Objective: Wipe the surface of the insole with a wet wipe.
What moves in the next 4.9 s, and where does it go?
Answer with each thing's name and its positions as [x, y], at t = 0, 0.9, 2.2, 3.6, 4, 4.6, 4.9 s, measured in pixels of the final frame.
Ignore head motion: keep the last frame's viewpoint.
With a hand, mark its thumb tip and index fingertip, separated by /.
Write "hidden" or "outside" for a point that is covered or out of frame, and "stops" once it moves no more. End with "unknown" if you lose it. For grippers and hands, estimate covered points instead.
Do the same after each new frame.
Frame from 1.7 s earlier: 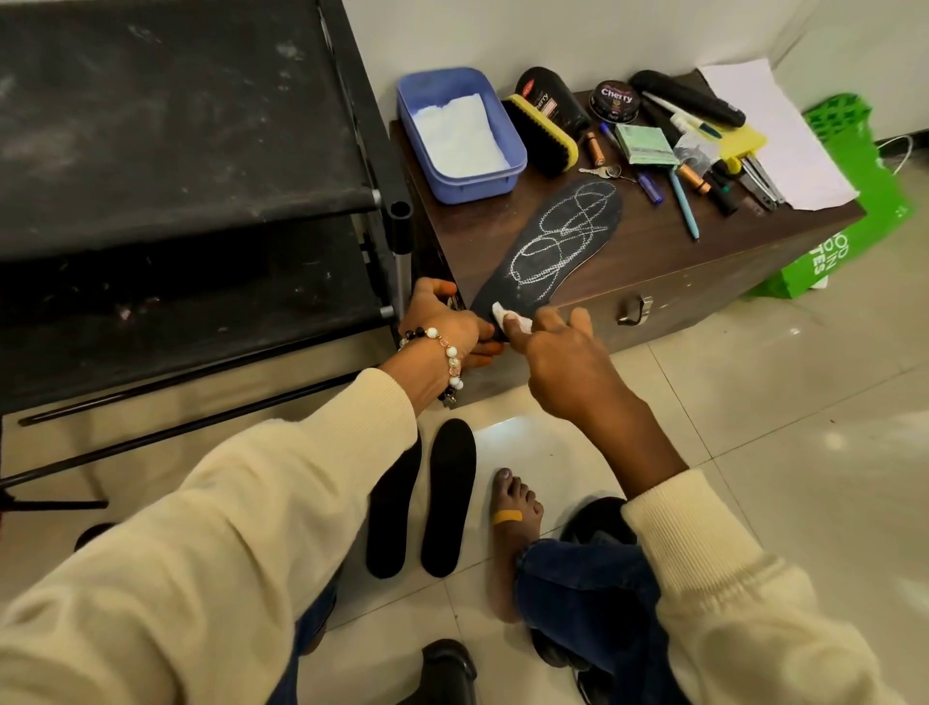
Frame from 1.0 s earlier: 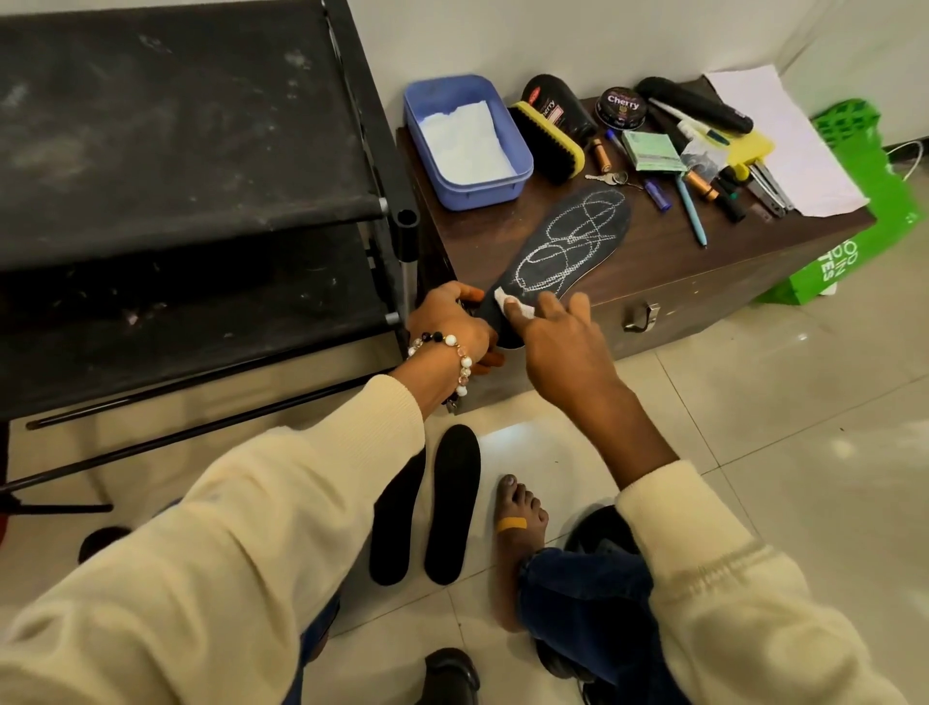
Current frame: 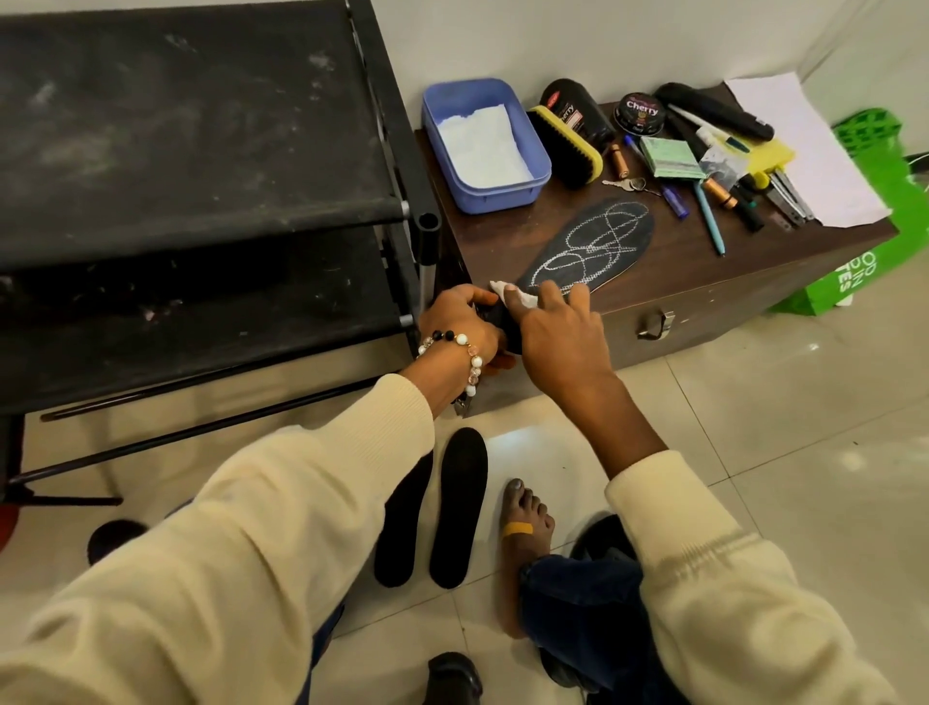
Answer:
white wet wipe: [515, 295] [532, 326] [543, 284] [537, 268] [535, 273] [538, 253] [533, 258]
left hand: [506, 337]/[496, 301] [502, 338]/[478, 305] [519, 316]/[502, 281] [517, 324]/[493, 252] [507, 304]/[487, 246] [520, 325]/[481, 243] [517, 318]/[482, 242]
right hand: [524, 316]/[511, 271] [562, 334]/[528, 312] [557, 314]/[533, 294] [566, 304]/[548, 253] [536, 292]/[522, 259] [564, 287]/[550, 241] [548, 291]/[534, 242]

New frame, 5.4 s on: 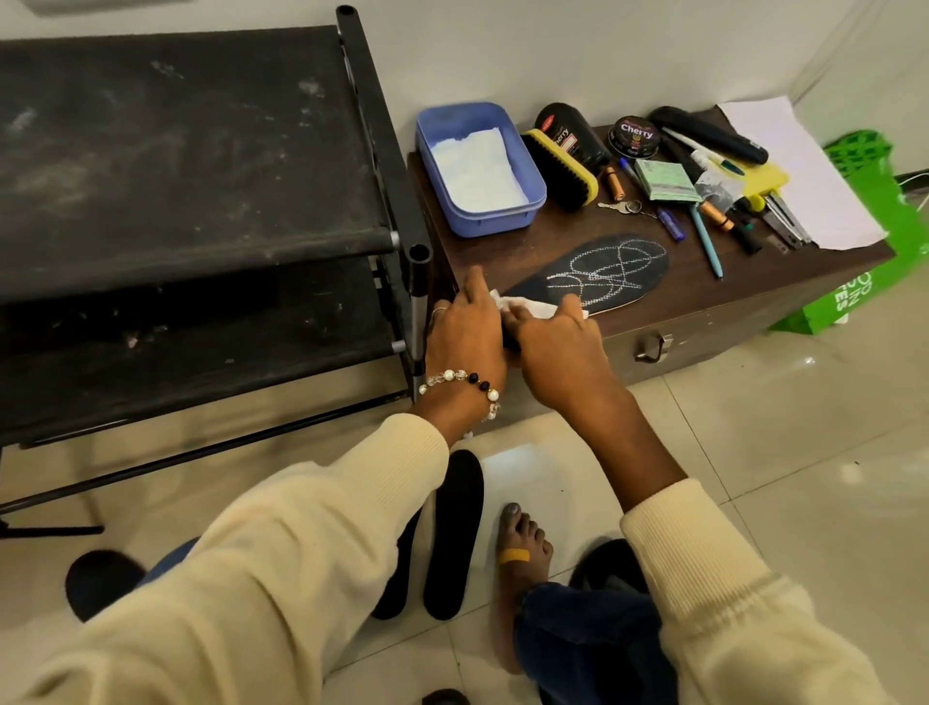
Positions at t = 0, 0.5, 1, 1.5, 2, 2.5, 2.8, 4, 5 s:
white wet wipe: [528, 307] [562, 315] [563, 317] [570, 304] [550, 305] [556, 294] [559, 289] [553, 313] [579, 324]
left hand: [502, 328]/[472, 263] [520, 353]/[488, 281] [527, 350]/[498, 305] [528, 341]/[496, 306] [523, 339]/[499, 312] [519, 341]/[496, 314] [523, 348]/[497, 314] [522, 345]/[499, 314] [527, 348]/[506, 326]
right hand: [529, 329]/[506, 294] [581, 352]/[557, 297] [584, 346]/[556, 301] [588, 329]/[567, 287] [557, 330]/[530, 287] [561, 321]/[551, 286] [575, 316]/[564, 274] [565, 337]/[544, 305] [581, 357]/[570, 309]

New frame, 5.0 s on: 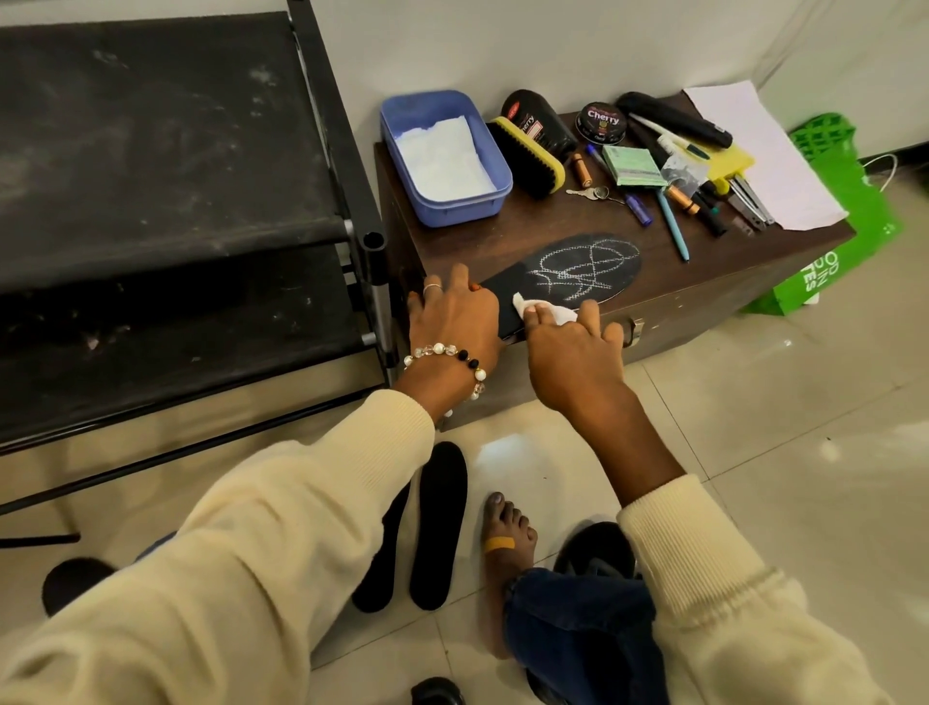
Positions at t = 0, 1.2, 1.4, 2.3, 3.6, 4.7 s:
white wet wipe: [547, 310] [551, 280] [541, 291] [543, 266] [565, 298] [558, 288]
left hand: [497, 336]/[476, 315] [499, 329]/[476, 307] [485, 319]/[473, 304] [497, 332]/[477, 304] [502, 334]/[484, 298] [507, 325]/[488, 301]
right hand: [549, 342]/[538, 296] [557, 317]/[556, 264] [527, 318]/[516, 275] [548, 310]/[546, 246] [586, 330]/[571, 282] [555, 318]/[541, 270]

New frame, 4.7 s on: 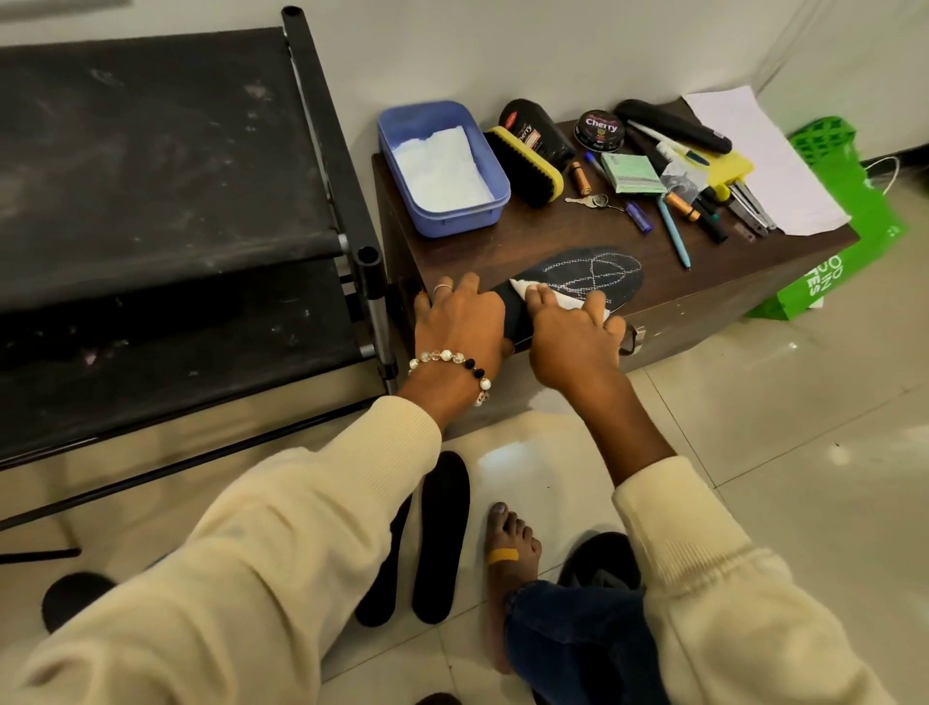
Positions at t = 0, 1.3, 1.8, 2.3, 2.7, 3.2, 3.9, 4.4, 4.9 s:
white wet wipe: [557, 298] [556, 287] [568, 301] [587, 317] [584, 319] [583, 313] [580, 298] [586, 298] [583, 287]
right hand: [555, 328]/[540, 279] [535, 316]/[531, 264] [577, 335]/[564, 281] [579, 356]/[563, 299] [577, 358]/[556, 303] [604, 348]/[581, 295] [593, 335]/[575, 280] [569, 332]/[559, 282] [576, 325]/[567, 267]

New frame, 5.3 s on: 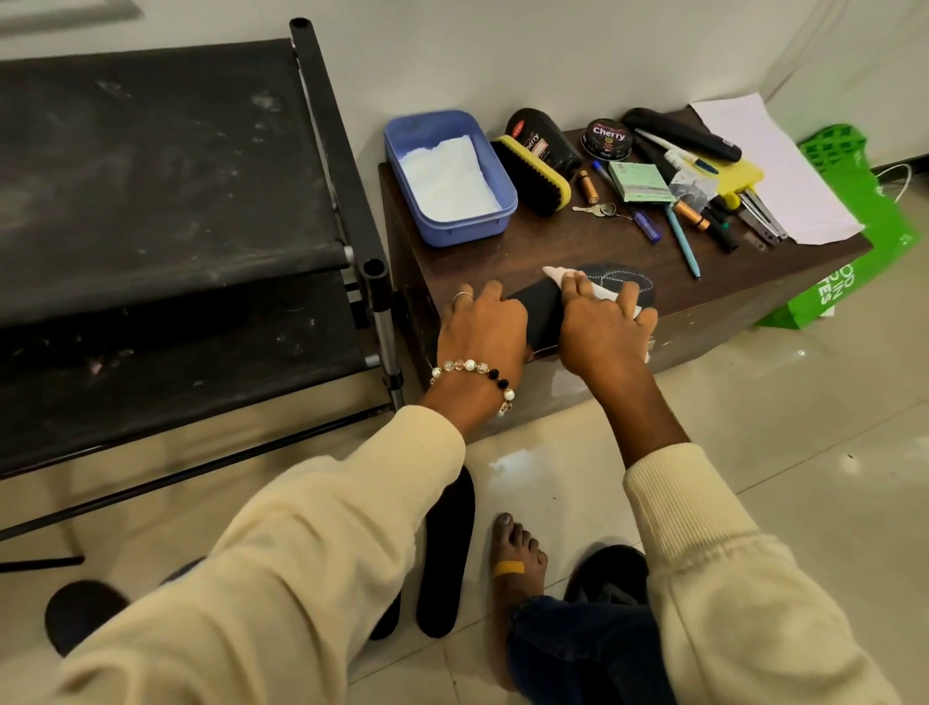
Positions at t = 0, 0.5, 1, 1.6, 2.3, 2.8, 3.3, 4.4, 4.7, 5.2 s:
white wet wipe: [588, 285] [575, 283] [590, 288] [610, 312] [625, 316] [609, 323] [627, 302] [597, 287] [612, 284] [606, 275]
right hand: [585, 333]/[581, 264] [555, 323]/[549, 263] [584, 329]/[578, 272] [620, 360]/[601, 297] [637, 371]/[626, 307] [622, 371]/[598, 314] [632, 348]/[623, 288] [578, 329]/[572, 268] [592, 326]/[589, 264] [597, 322]/[592, 256]

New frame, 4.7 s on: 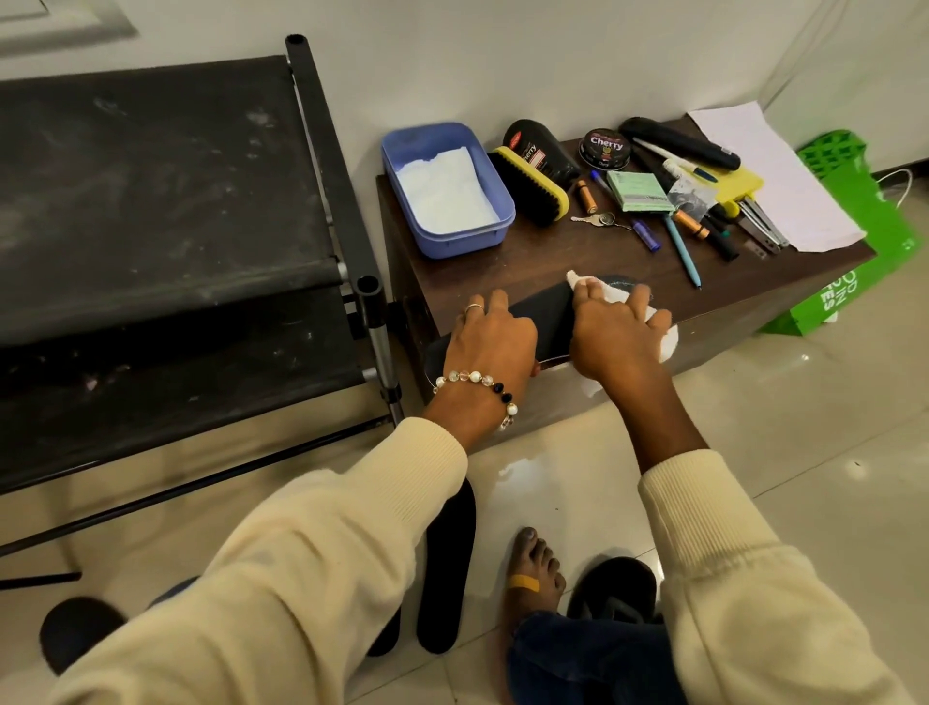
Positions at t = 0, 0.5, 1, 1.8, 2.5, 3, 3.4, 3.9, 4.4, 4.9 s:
white wet wipe: [611, 294] [605, 285] [623, 306] [631, 326] [646, 317] [635, 325] [621, 329] [641, 315] [629, 305] [631, 303]
left hand: [530, 353]/[512, 335] [533, 356]/[512, 333] [533, 357]/[510, 336] [532, 350]/[544, 307] [535, 350]/[541, 318] stops
right hand: [592, 336]/[587, 274] [597, 333]/[591, 266] [613, 347]/[598, 290] [654, 379]/[627, 314] [652, 364]/[644, 309] [647, 373]/[619, 328] [648, 380]/[615, 330] [643, 366]/[629, 309] [633, 353]/[616, 289] [612, 346]/[603, 286]

